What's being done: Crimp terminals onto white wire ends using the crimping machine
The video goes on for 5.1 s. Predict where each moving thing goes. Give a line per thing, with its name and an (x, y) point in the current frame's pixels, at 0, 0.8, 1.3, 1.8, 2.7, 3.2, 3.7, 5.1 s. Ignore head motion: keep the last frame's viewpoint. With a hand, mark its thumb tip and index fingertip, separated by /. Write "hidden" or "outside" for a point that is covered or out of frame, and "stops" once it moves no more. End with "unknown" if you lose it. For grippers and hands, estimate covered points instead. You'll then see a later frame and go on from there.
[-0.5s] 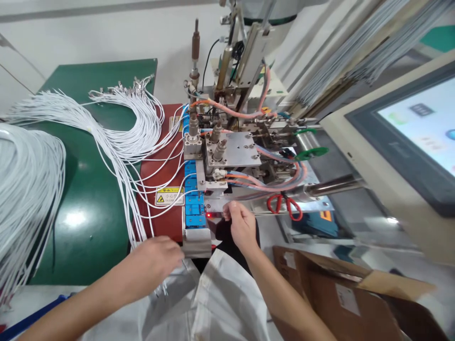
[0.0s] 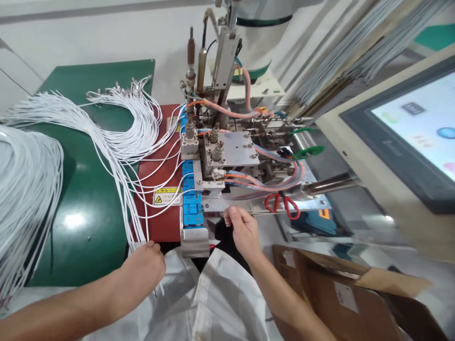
white wire: hidden (202, 251) (203, 237) (205, 228) (202, 233) (201, 221) (197, 216) (193, 210)
right hand: (231, 206)/(227, 222) (239, 228)/(219, 229) (212, 234)/(210, 239) (210, 226)/(208, 229) (208, 231)/(207, 237) (208, 221)/(204, 225) (210, 213)/(208, 219) (211, 200)/(212, 212)

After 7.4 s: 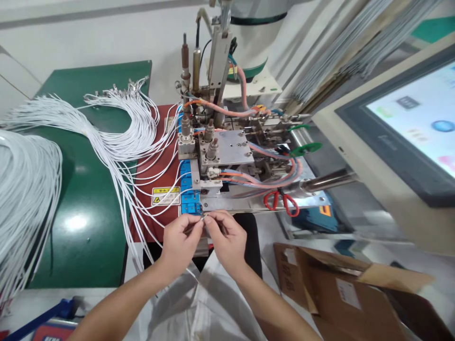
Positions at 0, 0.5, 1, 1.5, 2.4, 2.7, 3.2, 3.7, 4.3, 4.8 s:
white wire: (202, 219) (201, 218) (195, 234) (195, 224) (197, 220) (194, 212) (192, 209) (192, 208) (165, 210) (165, 210)
white wire: hidden hidden hidden hidden hidden hidden hidden hidden (180, 264) (206, 223)
left hand: (201, 222)/(203, 223) (199, 220)/(200, 222) (196, 235)/(198, 243) (196, 226)/(196, 227) (197, 224)/(200, 217) (187, 217)/(194, 211) (182, 211)/(188, 211) (182, 212)/(188, 211) (178, 243)/(178, 233) (194, 228)/(195, 226)
right hand: (208, 218)/(205, 221) (208, 219)/(206, 222) (203, 228)/(203, 234) (201, 223)/(201, 228) (206, 221)/(203, 226) (208, 209)/(207, 215) (205, 207)/(206, 212) (205, 201)/(207, 214) (230, 197)/(223, 209) (247, 219)/(226, 218)

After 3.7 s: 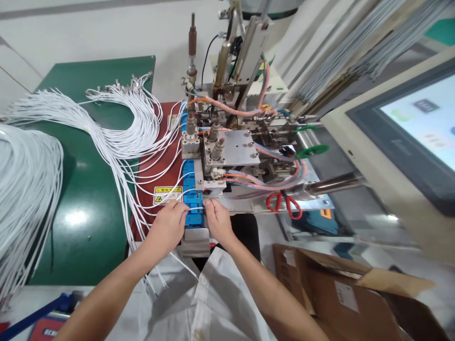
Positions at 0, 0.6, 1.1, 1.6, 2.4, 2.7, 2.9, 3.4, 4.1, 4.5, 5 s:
white wire: (195, 208) (168, 210) stops
white wire: hidden (182, 265) (210, 225) (215, 222) (207, 220) (206, 220) (204, 222) (200, 221) (199, 219) (195, 210) (194, 210)
left hand: (184, 212)/(191, 212) (180, 243)/(179, 234) (197, 229)/(197, 227) (206, 226)/(213, 218) (203, 223)/(205, 225) (202, 223)/(203, 225) (200, 225)/(203, 227) (197, 225)/(196, 226) (195, 222)/(197, 212) (185, 211)/(190, 212) (185, 210)/(190, 212)
right hand: (207, 201)/(210, 215) (234, 199)/(226, 210) (252, 222)/(230, 220) (227, 219)/(219, 220) (213, 221)/(211, 224) (211, 220)/(209, 225) (210, 221)/(210, 228) (206, 221)/(204, 230) (210, 216)/(207, 221) (209, 209)/(207, 214) (208, 202)/(207, 211)

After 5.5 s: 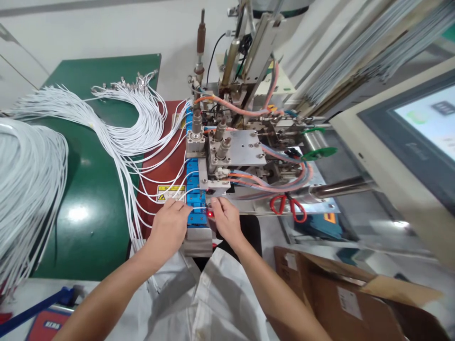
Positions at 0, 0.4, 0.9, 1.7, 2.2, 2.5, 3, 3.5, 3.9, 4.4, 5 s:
white wire: (198, 208) (168, 215) (168, 215) (168, 215) (168, 215) (168, 215) (168, 215) (168, 215) (168, 215) (168, 215) hidden
white wire: hidden hidden (190, 271) (205, 246) (207, 236) (211, 232) (208, 229) (203, 225) (201, 233) (204, 220) (200, 212)
left hand: (185, 213)/(192, 211) (175, 275)/(179, 275) (177, 264)/(176, 269) (189, 243)/(195, 246) (193, 238)/(202, 229) (200, 237)/(208, 231) (200, 229)/(205, 231) (198, 228)/(201, 227) (196, 234)/(200, 240) (200, 224)/(200, 216) (191, 216)/(198, 213)
right hand: (214, 199)/(216, 212) (236, 202)/(229, 216) (233, 208)/(228, 224) (212, 246)/(206, 234) (218, 235)/(213, 234) (218, 226)/(214, 234) (211, 225)/(208, 230) (208, 223)/(206, 229) (206, 231)/(204, 236) (210, 218)/(208, 221) (212, 209)/(211, 214)

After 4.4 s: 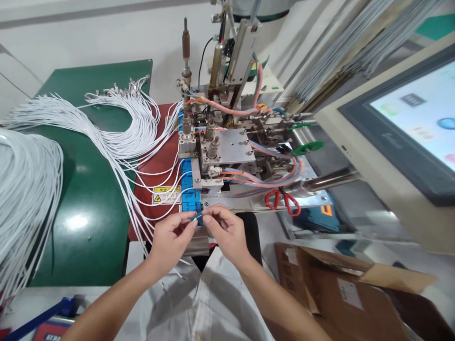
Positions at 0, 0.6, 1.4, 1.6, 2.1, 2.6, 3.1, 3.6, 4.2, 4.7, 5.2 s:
white wire: (197, 218) (194, 211) (193, 207) (193, 207) (164, 207) stops
white wire: hidden hidden hidden hidden hidden (196, 236) (207, 218) (204, 218) (200, 224) (199, 218) (198, 217)
left hand: (194, 222)/(195, 215) (186, 216)/(193, 212) (183, 207)/(188, 210) (184, 208)/(188, 209) (181, 218)/(186, 209) (180, 239)/(181, 240) (202, 221)/(207, 221) (201, 221)/(204, 224) (197, 227)/(200, 230) (197, 222)/(196, 216) (193, 221)/(198, 212)
right hand: (204, 216)/(202, 220) (207, 207)/(206, 213) (206, 201)/(205, 211) (205, 200)/(207, 213) (224, 195)/(219, 207) (229, 207)/(218, 218) (215, 217)/(210, 220) (210, 217)/(208, 221) (206, 222)/(207, 229) (206, 217)/(203, 222) (208, 215)/(206, 220)

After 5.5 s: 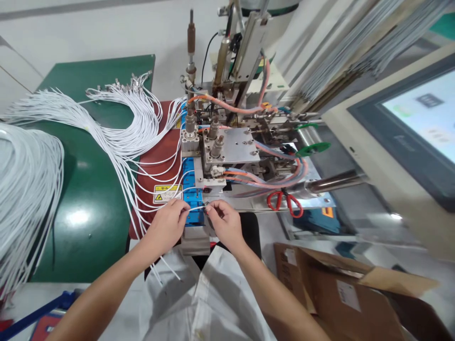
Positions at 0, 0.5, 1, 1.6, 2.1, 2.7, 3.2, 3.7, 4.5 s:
white wire: (196, 208) (195, 206) (195, 206) (165, 211) stops
white wire: hidden hidden hidden (167, 269) (208, 227) (210, 221) (208, 221) (204, 221) (202, 216)
left hand: (186, 211)/(191, 212) (186, 208)/(191, 210) (183, 212)/(188, 211) (162, 255)/(164, 260) (202, 232)/(208, 221) (207, 224)/(212, 224) (205, 223)/(210, 224) (200, 225)/(206, 224) (197, 221)/(201, 220)
right hand: (208, 206)/(208, 212) (208, 202)/(208, 210) (209, 198)/(211, 212) (237, 197)/(231, 212) (226, 225)/(221, 226) (220, 222)/(215, 222) (214, 222)/(211, 226) (211, 220)/(210, 227) (208, 216)/(205, 219)

